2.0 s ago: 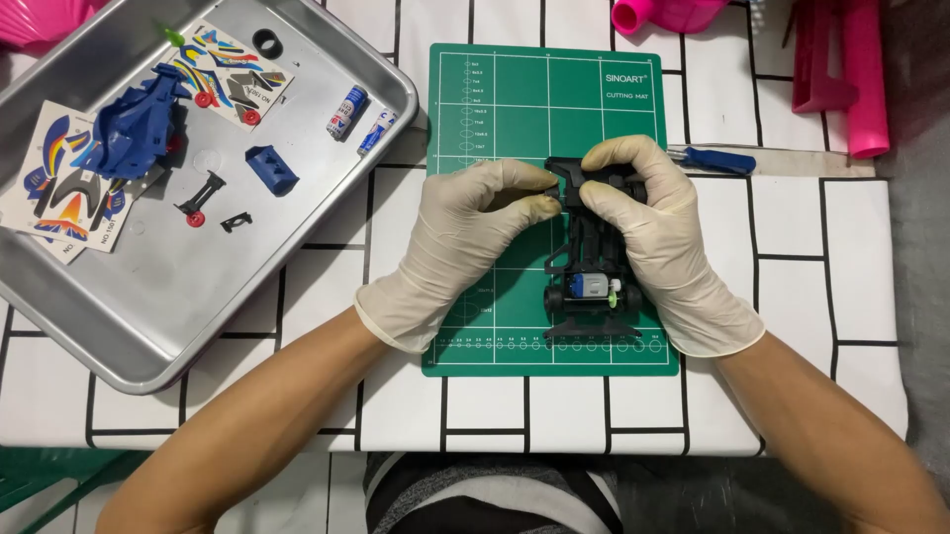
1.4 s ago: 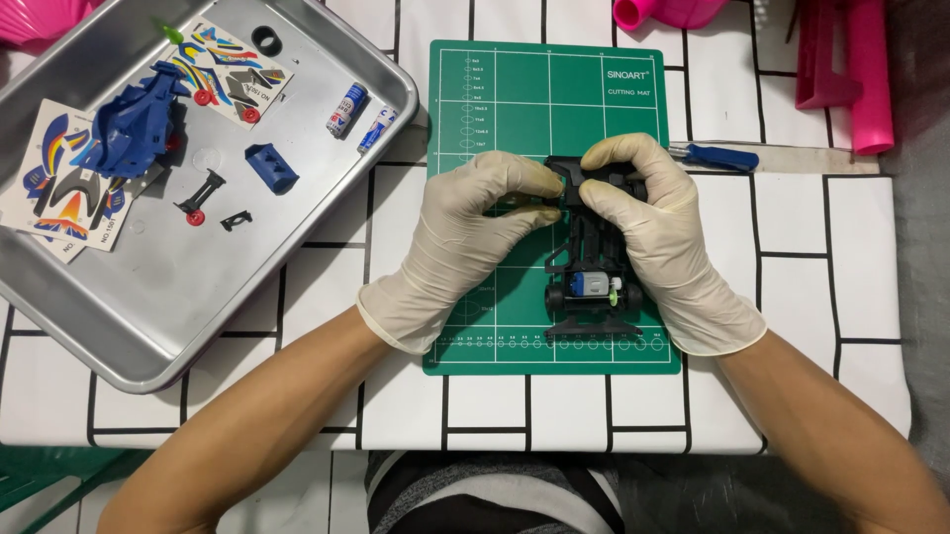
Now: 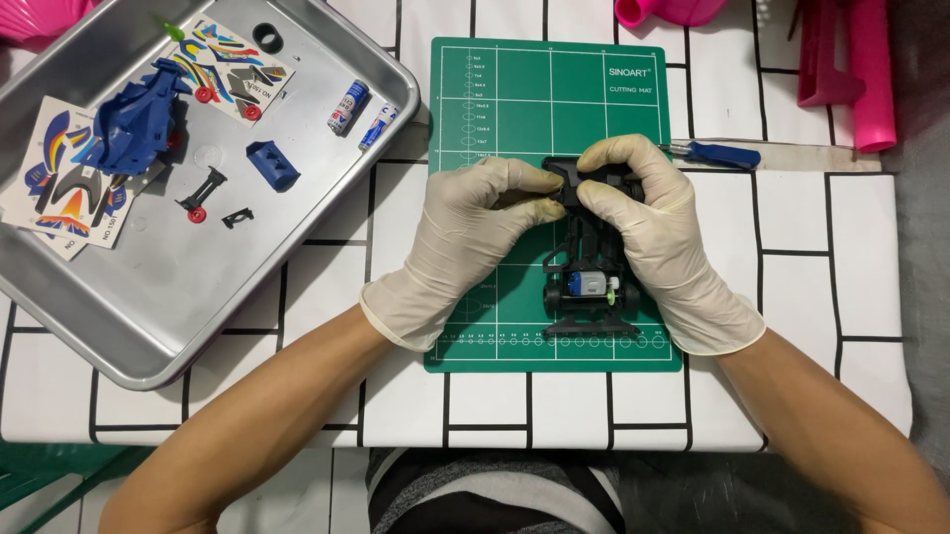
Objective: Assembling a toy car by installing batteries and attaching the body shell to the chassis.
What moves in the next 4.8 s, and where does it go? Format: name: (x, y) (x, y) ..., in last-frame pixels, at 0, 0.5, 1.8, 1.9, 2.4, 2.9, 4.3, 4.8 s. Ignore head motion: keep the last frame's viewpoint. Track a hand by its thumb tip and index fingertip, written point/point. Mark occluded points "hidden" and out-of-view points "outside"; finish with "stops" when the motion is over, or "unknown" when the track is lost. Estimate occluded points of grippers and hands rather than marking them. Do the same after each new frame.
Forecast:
black toy car chassis: (592, 248) (595, 247) (598, 241) (598, 242) (602, 245) (601, 244) (594, 216) (595, 227)
black rubber tire: (267, 37) (267, 37) (267, 37) (267, 37) (267, 37) hidden (546, 163) (549, 162)
left hand: (567, 208)/(558, 177) (569, 213)/(557, 171) (562, 212)/(538, 177) (563, 211)/(543, 176) (439, 91)/(408, 65) (265, 35)/(258, 16) (545, 172)/(546, 139) (551, 172)/(548, 135)
right hand: (572, 187)/(579, 163) (580, 183)/(586, 161) (575, 191)/(624, 97) (578, 192)/(620, 94) (572, 203)/(604, 119) (573, 196)/(604, 121) (564, 161)/(612, 85) (560, 182)/(606, 104)

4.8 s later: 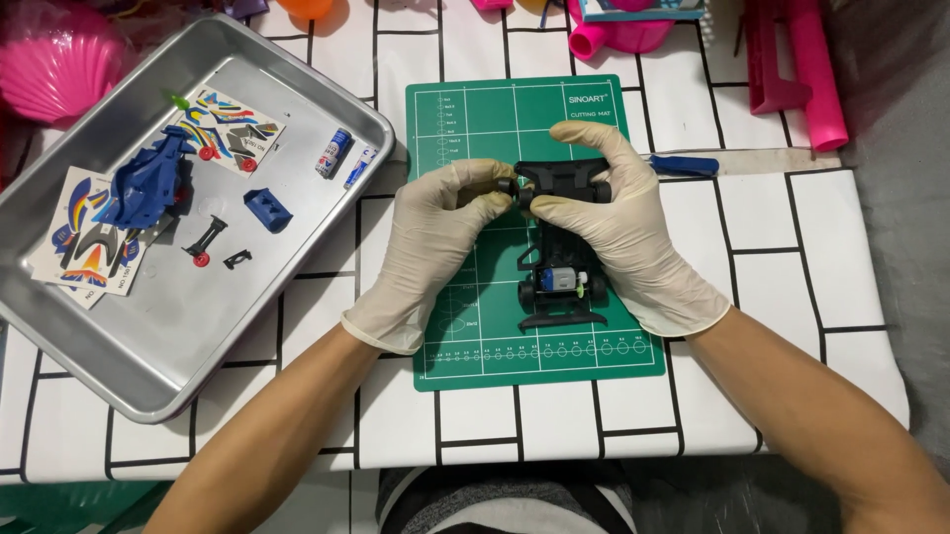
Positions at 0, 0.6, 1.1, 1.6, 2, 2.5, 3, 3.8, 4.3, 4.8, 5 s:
black rubber tire: (508, 187) (512, 196) (512, 198) (512, 201) stops
left hand: (519, 197)/(512, 164) (516, 189)/(510, 166) (528, 208)/(519, 177) stops

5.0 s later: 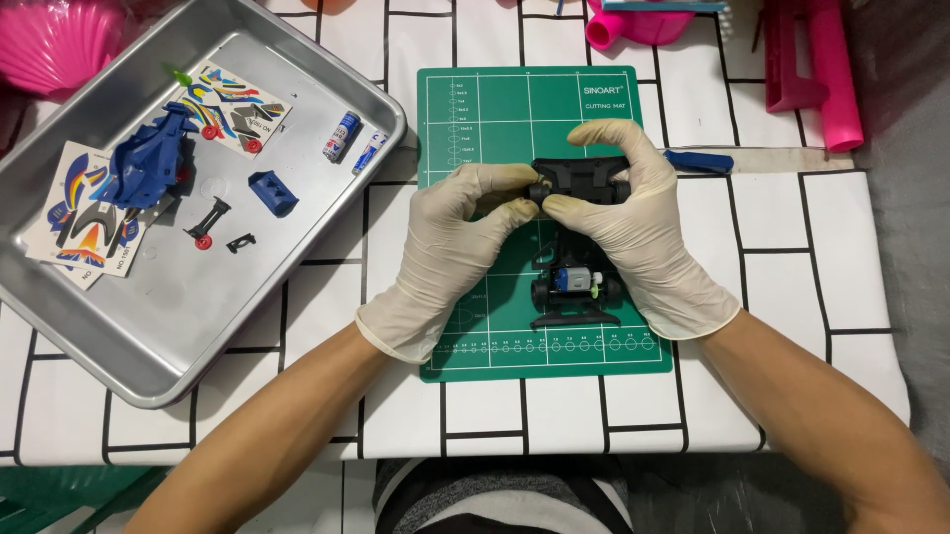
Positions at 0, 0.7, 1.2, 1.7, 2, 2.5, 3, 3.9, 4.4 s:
left hand: (540, 203)/(531, 169) (550, 215)/(530, 174) (544, 216)/(528, 179) (541, 217)/(525, 179) (548, 223)/(527, 182) (539, 203)/(522, 165) (539, 212)/(525, 179) (540, 221)/(529, 197) (544, 221)/(534, 198)
right hand: (536, 195)/(577, 136) (538, 204)/(575, 142) (530, 208)/(570, 149) (526, 207)/(566, 148) (523, 209)/(564, 148) (536, 191)/(577, 132) (540, 198)/(575, 134) (540, 206)/(573, 144) (536, 206)/(571, 147)

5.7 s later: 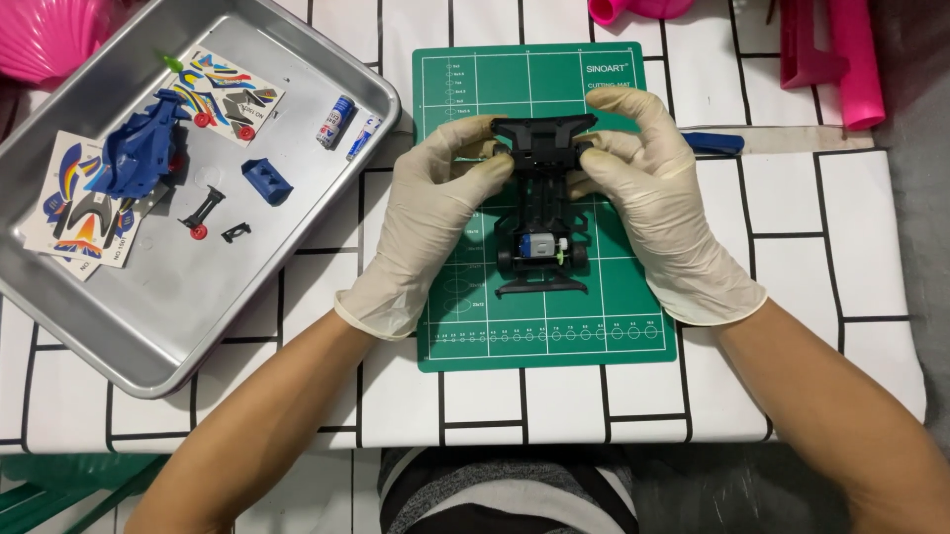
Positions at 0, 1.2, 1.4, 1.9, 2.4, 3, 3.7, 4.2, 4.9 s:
black toy car chassis: (543, 203) (551, 212) (547, 211) (543, 208) (536, 217) (541, 217) (542, 215) (539, 221) (535, 229)
left hand: (508, 160)/(505, 121) (529, 160)/(515, 131) (527, 157)/(507, 108) (529, 170)/(500, 104) (519, 169)/(493, 109) (525, 187)/(498, 119) (523, 174)/(499, 121) (518, 179)/(495, 128) (522, 190)/(514, 151)
right hand: (581, 159)/(588, 101) (554, 174)/(577, 104) (559, 167)/(581, 103) (560, 164)/(575, 105) (549, 190)/(570, 109) (559, 177)/(575, 105) (583, 149)/(582, 116) (579, 157)/(575, 127) (549, 194)/(539, 159)

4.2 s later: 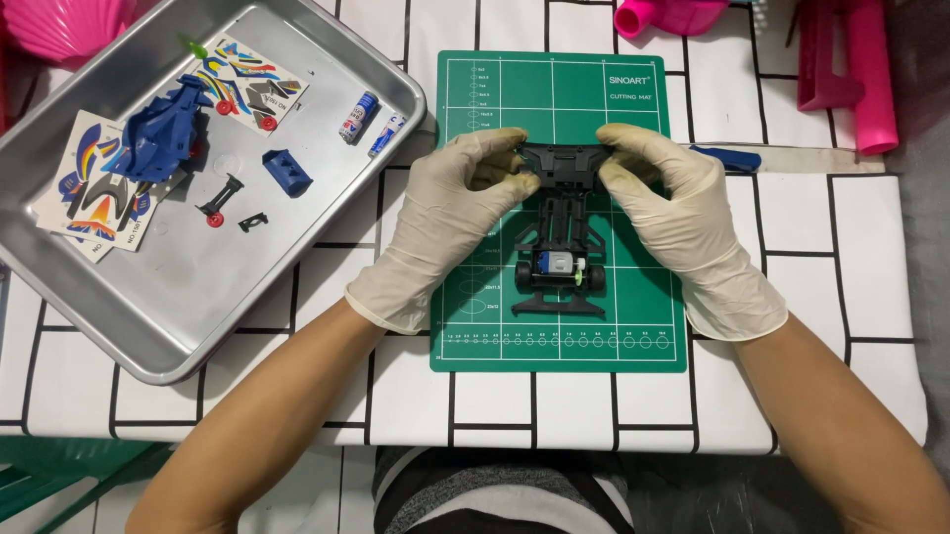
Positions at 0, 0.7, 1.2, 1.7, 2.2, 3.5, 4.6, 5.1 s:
blue and white AA battery: (358, 116) (358, 116) (358, 116) (358, 116) (358, 116) (367, 78) (582, 194) (584, 193)
left hand: (539, 183)/(519, 131) (543, 194)/(537, 155) (546, 198)/(542, 161) (545, 194)/(540, 159) (506, 158)/(504, 113) (414, 113)/(384, 88) (560, 220)/(575, 206) (557, 222)/(577, 208)
right hand: (600, 164)/(599, 134) (569, 199)/(562, 165) (571, 197)/(555, 169) (588, 185)/(572, 163) (609, 169)/(595, 157) (621, 166)/(608, 156) (589, 197)/(601, 169) (583, 197)/(600, 174)

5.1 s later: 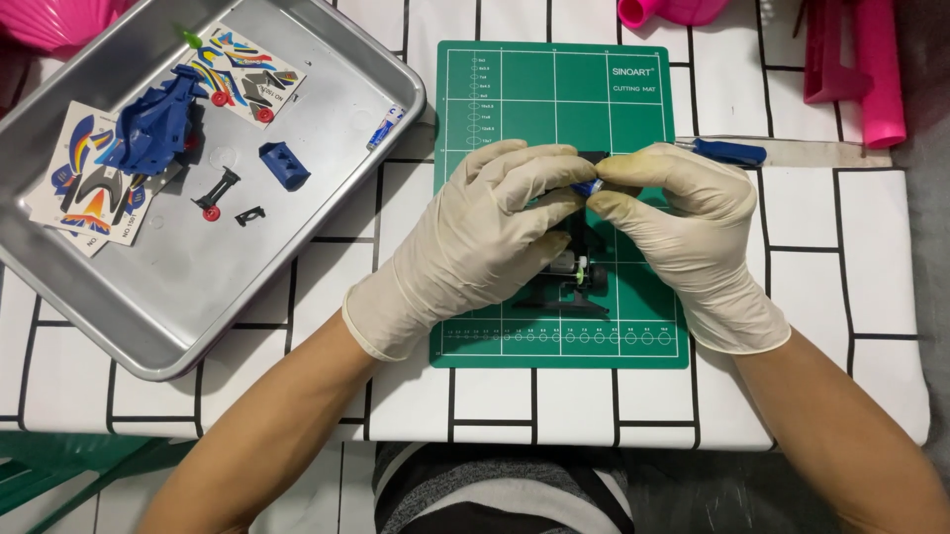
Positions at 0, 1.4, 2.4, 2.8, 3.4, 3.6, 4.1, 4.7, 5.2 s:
blue and white AA battery: (586, 188) (575, 205) (570, 206) stops
left hand: (559, 217)/(579, 203) (568, 285)/(559, 160) (562, 288)/(556, 169) (560, 286)/(556, 170) (566, 294)/(557, 164) (567, 287)/(554, 158) (487, 143)/(501, 105) (182, 105)/(173, 63) (284, 234)/(310, 219)
right hand: (585, 192)/(602, 168) (567, 209)/(595, 210) (577, 219)/(582, 219) (586, 216)/(580, 224) (598, 194)/(597, 197) (598, 196)/(594, 194) (603, 187)/(599, 191) (611, 185)/(605, 188) (615, 179)/(611, 183)

